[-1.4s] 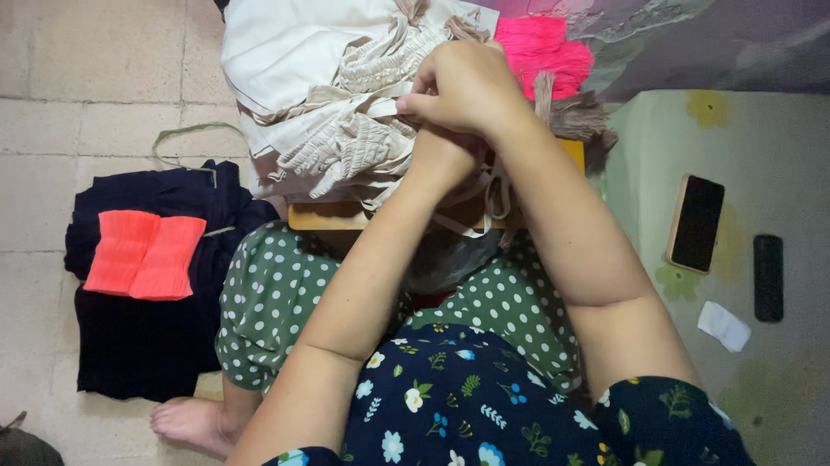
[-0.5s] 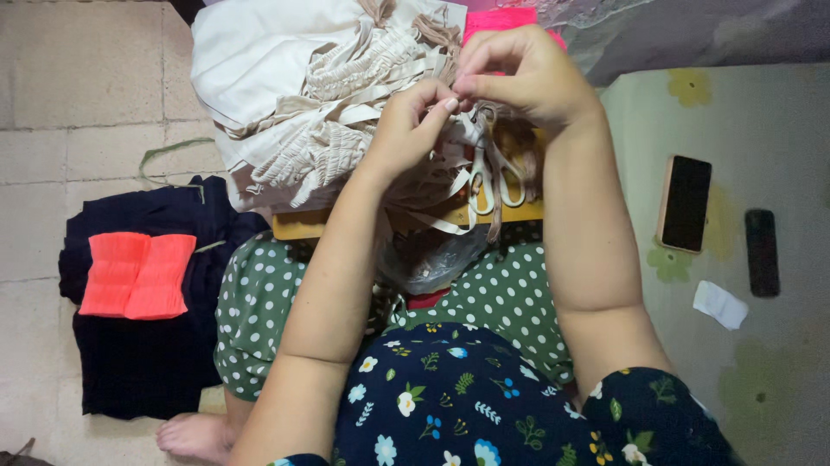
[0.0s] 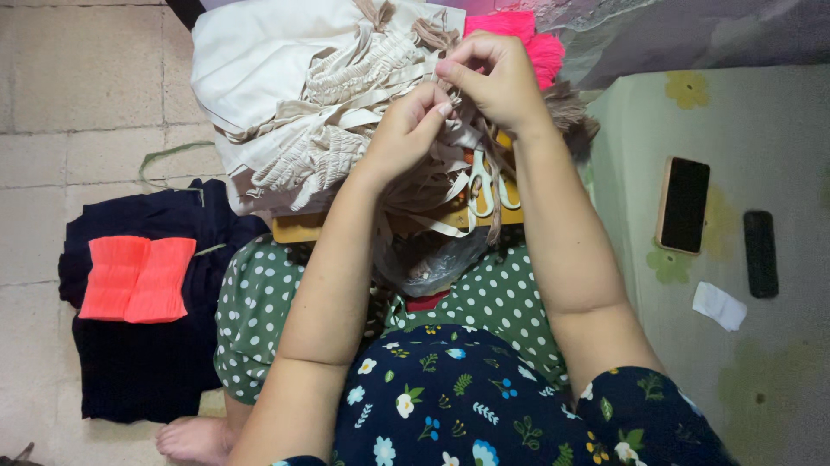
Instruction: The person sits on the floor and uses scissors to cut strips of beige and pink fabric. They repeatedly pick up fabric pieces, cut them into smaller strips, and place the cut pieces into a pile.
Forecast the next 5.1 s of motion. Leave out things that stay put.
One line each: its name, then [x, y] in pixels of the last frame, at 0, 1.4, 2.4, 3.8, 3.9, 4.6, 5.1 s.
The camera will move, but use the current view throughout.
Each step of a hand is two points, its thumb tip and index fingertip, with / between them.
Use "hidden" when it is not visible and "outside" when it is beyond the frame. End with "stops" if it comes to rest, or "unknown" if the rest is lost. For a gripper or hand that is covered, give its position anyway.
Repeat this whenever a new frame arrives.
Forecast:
brown yarn tassel: [450, 101] [447, 123] [464, 119] stops
cream fabric drawstring: [451, 119] [453, 140] [466, 137] [459, 139] [460, 139] [459, 144] [453, 146]
left hand: [447, 105]/[441, 119] [440, 108]/[436, 111] [455, 120]/[448, 124] [452, 113]/[447, 122] [449, 118]/[446, 114] [450, 126]/[444, 129] [454, 105]/[461, 111]
right hand: [437, 68]/[443, 71] [463, 140]/[448, 128] [478, 119]/[467, 109] [464, 103]/[461, 105] [468, 102]/[464, 103] [467, 104]/[464, 103] [471, 111]/[468, 107]

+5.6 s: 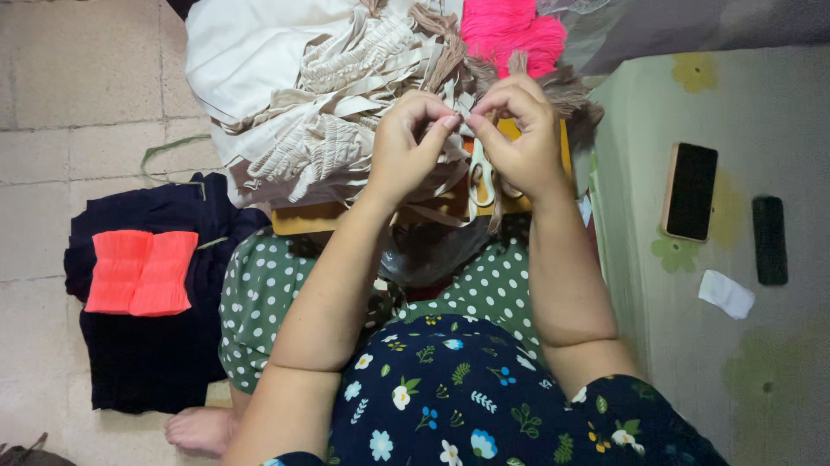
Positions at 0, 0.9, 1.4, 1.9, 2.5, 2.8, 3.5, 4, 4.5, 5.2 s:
brown yarn tassel: [463, 126] [452, 132] [450, 137] [445, 136] [445, 132] [445, 134] [450, 134] [440, 141] stops
cream fabric drawstring: [463, 114] [457, 140] [447, 147] [445, 146] [446, 148] [445, 149] [452, 146] [439, 151] stops
left hand: [452, 119]/[453, 126] [445, 126]/[444, 131] [442, 127]/[439, 137] [441, 122]/[438, 129] [421, 132]/[422, 126] [425, 119]/[426, 126] [442, 133]/[442, 129] [436, 134]/[432, 138] stops
right hand: [476, 111]/[480, 112] [459, 123]/[458, 124] [459, 124]/[462, 123] [451, 120]/[452, 121] [461, 118]/[466, 126] [465, 129]/[466, 135] [460, 113]/[462, 115] [445, 133]/[447, 134] [444, 137]/[450, 141] [449, 128]/[451, 132]

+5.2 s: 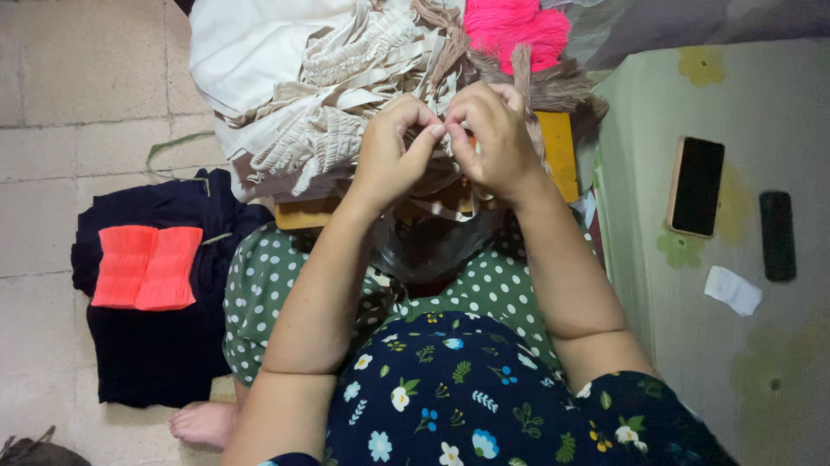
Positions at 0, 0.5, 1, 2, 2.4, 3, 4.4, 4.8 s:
brown yarn tassel: [442, 135] [438, 130] [444, 130] [421, 131] [466, 90] [474, 73] [487, 78] [482, 85]
cream fabric drawstring: [441, 148] [440, 143] [436, 140] [429, 145] [430, 128] [434, 145] [454, 139] [445, 149]
left hand: [438, 125]/[433, 135] [433, 123]/[428, 131] [414, 129]/[421, 130] [406, 127]/[396, 141] [401, 130]/[392, 151] [373, 140]/[372, 136] [411, 115]/[386, 90] [391, 141]/[378, 81]
right hand: [451, 122]/[454, 126] [444, 116]/[448, 119] [457, 107]/[462, 112] [436, 128]/[433, 122] [477, 97]/[472, 98] [479, 94]/[476, 93] [490, 100]/[490, 101] [485, 105]/[485, 107]

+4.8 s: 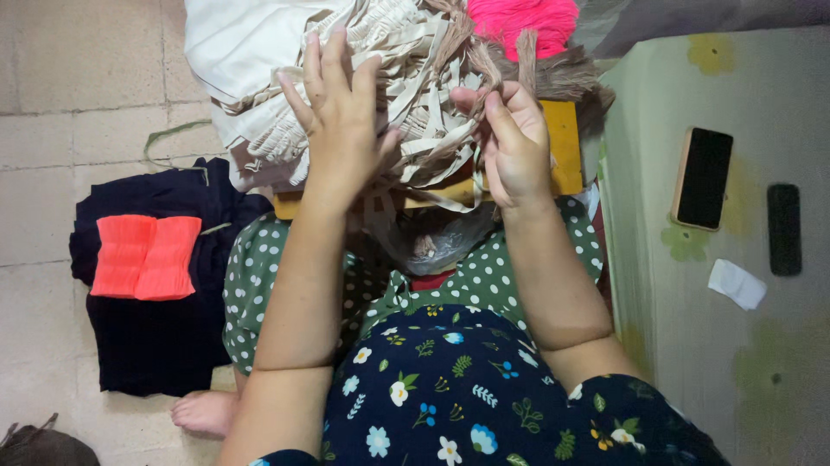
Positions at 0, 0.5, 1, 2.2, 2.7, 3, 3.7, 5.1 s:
brown yarn tassel: [486, 73] [464, 87] [447, 124] [425, 124] [440, 114] [431, 118] stops
cream fabric drawstring: [447, 138] [443, 136] [440, 135] [427, 142] [418, 136] [426, 138] [423, 142] [416, 145]
left hand: [392, 130]/[379, 67] [452, 138]/[444, 125] [438, 146]/[430, 145] [420, 149]/[412, 140] [406, 130]/[408, 121] [411, 124]/[415, 126] [414, 132]/[409, 133] [399, 113]/[392, 118]
right hand: [490, 93]/[489, 95] [468, 102]/[469, 102] [454, 125]/[442, 100] [440, 114]/[433, 120] [483, 81]/[477, 112] [431, 120]/[430, 96] [431, 139]/[443, 122] [476, 121]/[465, 116]

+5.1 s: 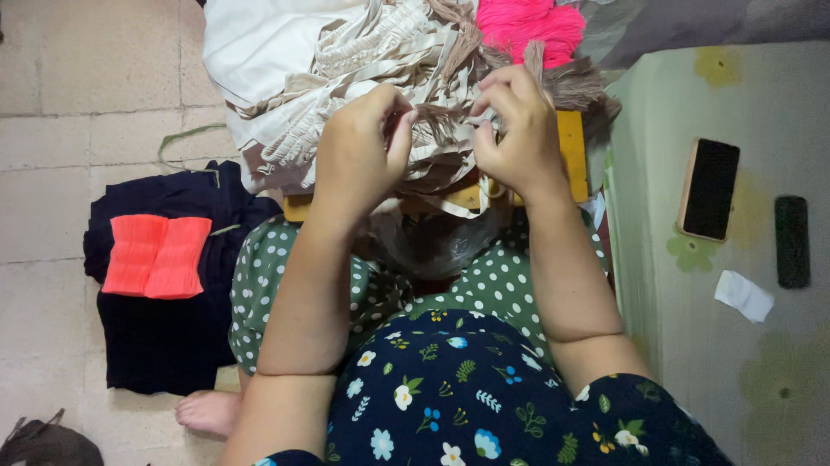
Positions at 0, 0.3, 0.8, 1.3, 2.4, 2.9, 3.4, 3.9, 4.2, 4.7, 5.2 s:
brown yarn tassel: [436, 118] [436, 122] [435, 129] [429, 129] [415, 183] [410, 159] [416, 151] [416, 140] [386, 148] [408, 141] [408, 142]
cream fabric drawstring: [425, 148] [426, 147] [426, 147] [423, 150] [433, 129] [425, 125] [429, 147] [421, 151] [402, 131] [416, 151] [417, 156]
left hand: [410, 116]/[403, 120] [420, 123]/[410, 129] [421, 125]/[417, 131] [422, 130]/[421, 134] [423, 130]/[437, 146] [413, 125]/[425, 145] [413, 137]/[419, 156] [409, 129]/[404, 140] [387, 119]/[384, 130] [404, 130]/[399, 143] [403, 131]/[405, 148]
right hand: [484, 125]/[474, 120] [435, 127]/[421, 97] [430, 146]/[423, 94] [434, 136]/[434, 136] [419, 110]/[410, 104] [416, 110]/[413, 98] [417, 136]/[411, 129] [421, 124]/[420, 112] [449, 95]/[451, 90] [408, 135]/[396, 105] [420, 133]/[416, 133]

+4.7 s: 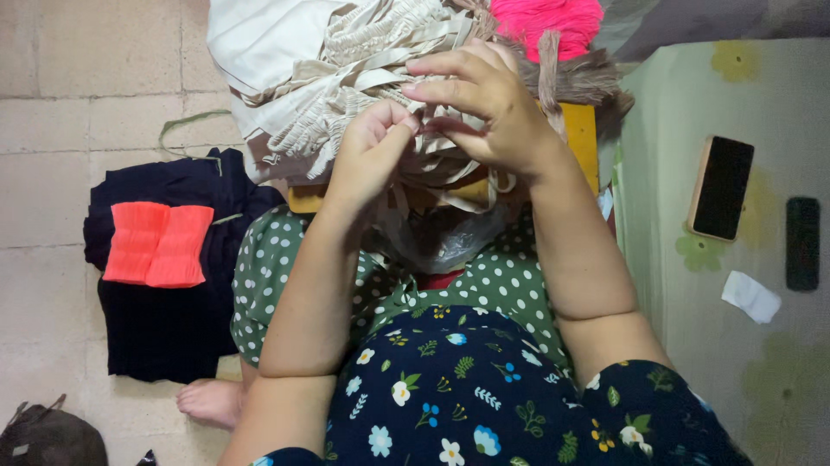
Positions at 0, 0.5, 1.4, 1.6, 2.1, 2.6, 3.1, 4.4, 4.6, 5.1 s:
brown yarn tassel: [418, 132] [418, 134] hidden hidden [423, 128] [432, 130] [422, 122] [428, 113] [429, 114] [435, 125]
cream fabric drawstring: [425, 142] [427, 148] [415, 123] [415, 123] [420, 110] [438, 140] [422, 107] [427, 134] [426, 137] [438, 136]
left hand: [414, 121]/[408, 134] [413, 122]/[414, 139] [398, 117]/[401, 125] [402, 118]/[404, 128] [416, 120]/[417, 130] [414, 140]/[413, 137] [413, 108]/[411, 119] [418, 113]/[422, 120] [417, 114]/[424, 117] [425, 133]/[424, 136]
right hand: [418, 126]/[407, 95] [431, 125]/[427, 124] [446, 92]/[449, 75] [447, 85]/[450, 80] [430, 94]/[427, 106] [431, 127]/[430, 130] [417, 126]/[434, 112] [425, 125]/[439, 115] [432, 129]/[432, 120] [444, 117]/[435, 119]

